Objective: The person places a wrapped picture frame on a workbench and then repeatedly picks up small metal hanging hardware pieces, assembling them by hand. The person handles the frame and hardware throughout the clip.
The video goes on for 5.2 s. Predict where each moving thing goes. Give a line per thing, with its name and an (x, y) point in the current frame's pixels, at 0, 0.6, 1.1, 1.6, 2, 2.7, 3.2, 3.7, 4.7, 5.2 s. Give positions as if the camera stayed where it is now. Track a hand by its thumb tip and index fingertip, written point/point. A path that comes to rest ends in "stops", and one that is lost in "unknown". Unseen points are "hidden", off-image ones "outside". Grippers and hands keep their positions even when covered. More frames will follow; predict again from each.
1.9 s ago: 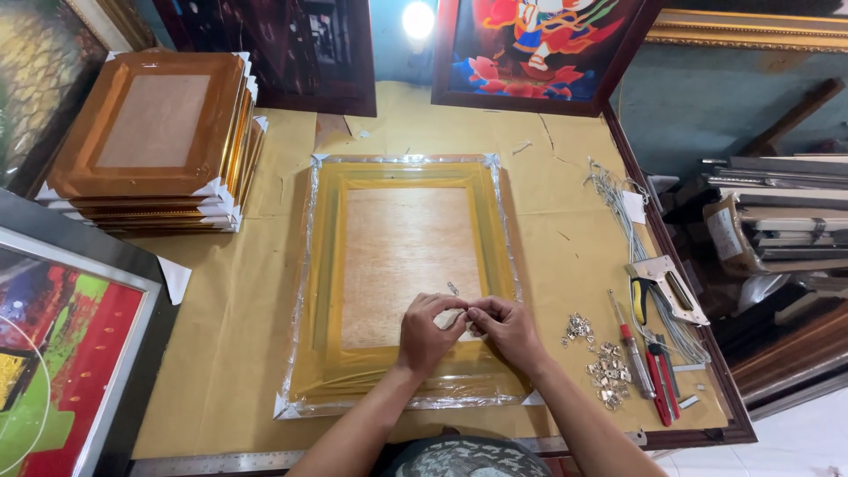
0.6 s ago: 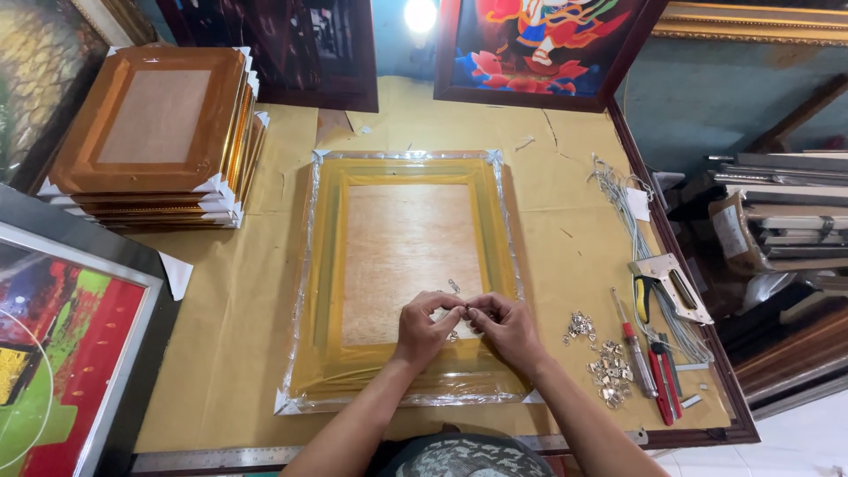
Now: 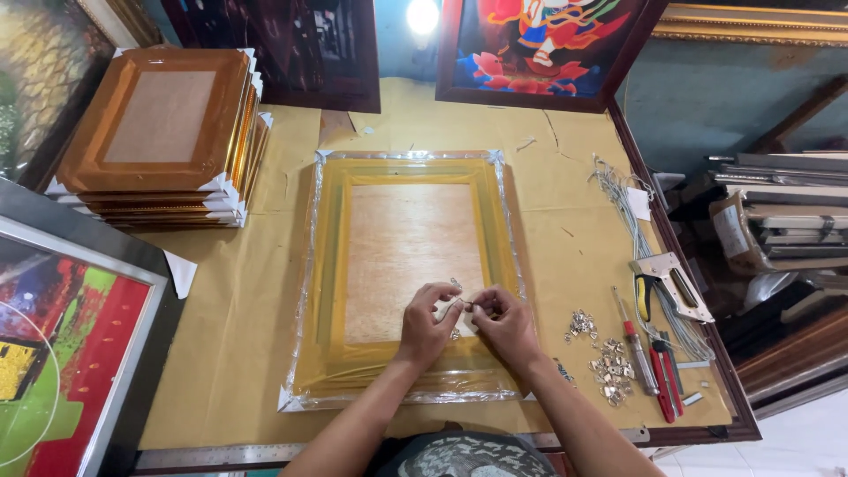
small metal hanging ring: (456, 334) (456, 334) (456, 334) (456, 334) (455, 331) (468, 305) (469, 307) (469, 308) hidden hidden
left hand: (461, 305)/(462, 294) (444, 299)/(441, 282) (444, 299)/(442, 283) (441, 296)/(439, 281) (441, 296)/(439, 281) (467, 310)/(466, 304) (466, 311)/(469, 306) (464, 310)/(468, 307) (461, 308)/(462, 309) (462, 317)/(462, 305)
right hand: (475, 307)/(474, 302) (471, 304)/(468, 295) (473, 294)/(470, 289) (463, 311)/(457, 301) (459, 334)/(455, 328) (472, 305)/(468, 297) (466, 307)/(464, 295) (468, 316)/(469, 292) (465, 316)/(472, 305) (474, 309)/(472, 304)

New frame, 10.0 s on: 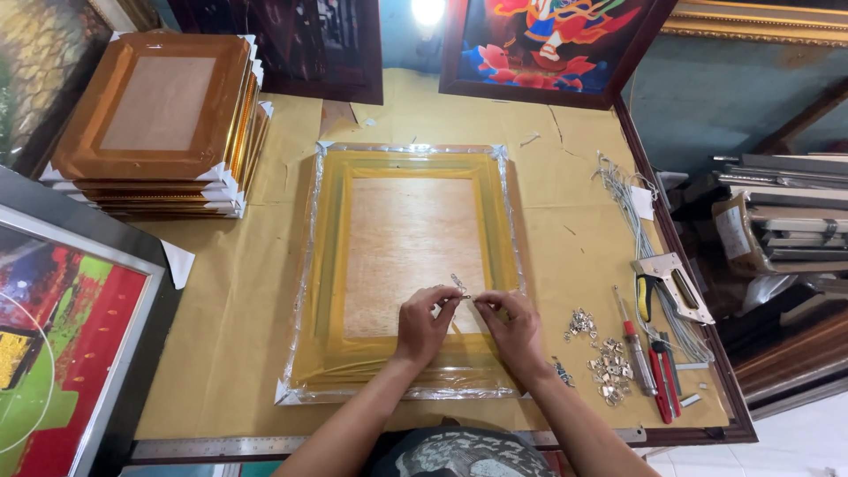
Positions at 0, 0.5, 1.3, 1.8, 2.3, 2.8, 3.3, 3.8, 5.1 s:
left hand: (457, 299)/(461, 294) (461, 306)/(466, 303) (464, 308)/(462, 305) (464, 307)/(461, 305) (469, 313)/(463, 314) (461, 302)/(460, 305) (444, 292)/(443, 292) (445, 291)/(445, 291) (466, 304)/(467, 301)
right hand: (475, 304)/(476, 299) (472, 307)/(474, 294) (471, 307)/(472, 303) (471, 305)/(474, 301) (470, 309)/(476, 312) (468, 308)/(476, 309) (461, 297)/(466, 293) (462, 302)/(467, 306) (486, 297)/(488, 285)

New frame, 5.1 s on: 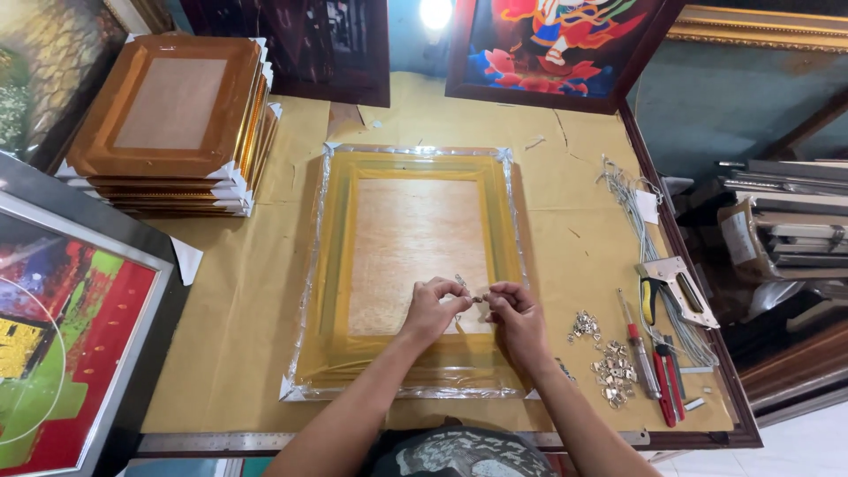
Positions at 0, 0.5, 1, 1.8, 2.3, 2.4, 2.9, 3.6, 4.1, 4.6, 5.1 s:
right hand: (490, 297)/(492, 286) (476, 299)/(476, 287) (461, 319)/(458, 314) (479, 303)/(490, 292) (470, 320)/(469, 306) (471, 319)/(468, 306) (478, 301)/(497, 292) (479, 298)/(495, 289) (477, 311)/(474, 283) (476, 314)/(473, 290) (479, 314)/(477, 295)

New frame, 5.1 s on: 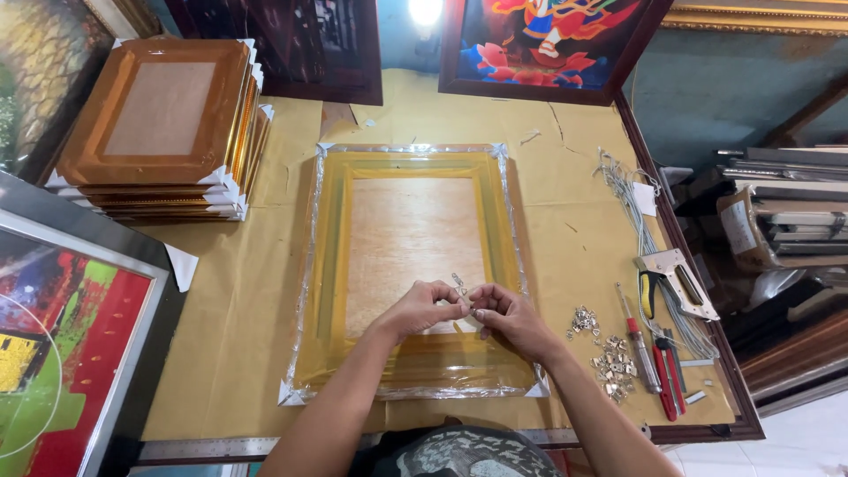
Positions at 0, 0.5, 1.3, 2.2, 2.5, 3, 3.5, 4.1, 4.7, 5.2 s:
small metal hanger plate: (470, 311) (474, 314) (470, 308) (468, 296) (470, 293) (448, 289) (448, 289) hidden hidden hidden
small metal D-ring hanger: (457, 280) (457, 280) (457, 280) (457, 280) (457, 280) (457, 280) (459, 280) (447, 287) (441, 289) (439, 287)
left hand: (468, 316)/(464, 313) (475, 325)/(463, 316) (466, 311)/(465, 309) (460, 307)/(464, 298) (462, 311)/(467, 297) (434, 298)/(435, 272) (437, 295)/(433, 272) (445, 295)/(441, 274) (432, 289)/(430, 289) (434, 289)/(436, 290)
right hand: (474, 313)/(472, 294) (470, 315)/(484, 302) (471, 309)/(488, 304) (471, 296)/(467, 298) (471, 295)/(465, 300) (483, 281)/(480, 280) (461, 276)/(460, 279) (452, 291)/(452, 283) (455, 289)/(463, 292) (452, 282)/(458, 289)

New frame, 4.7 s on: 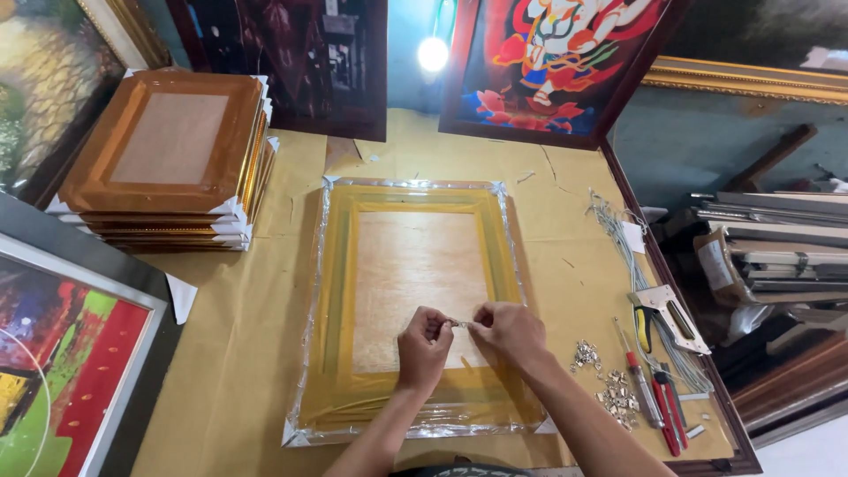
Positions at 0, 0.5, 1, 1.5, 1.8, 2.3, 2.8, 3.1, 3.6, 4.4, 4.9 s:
left hand: (448, 324)/(448, 323) (452, 323)/(455, 325) (466, 328)/(465, 323) (458, 336)/(464, 326) (463, 340)/(467, 329) (456, 330)/(456, 320) (456, 331)/(457, 322) (459, 335)/(461, 325) (458, 334)/(460, 324) (461, 337)/(462, 324) (450, 324)/(448, 316)
right hand: (468, 323)/(476, 326) (468, 316)/(474, 324) (479, 328)/(476, 326) (476, 332)/(474, 316) (472, 333)/(475, 318) (468, 322)/(466, 324) (489, 317)/(490, 323) (485, 326)/(475, 315) (480, 328)/(475, 322) (470, 335)/(466, 321) (458, 330)/(463, 329)

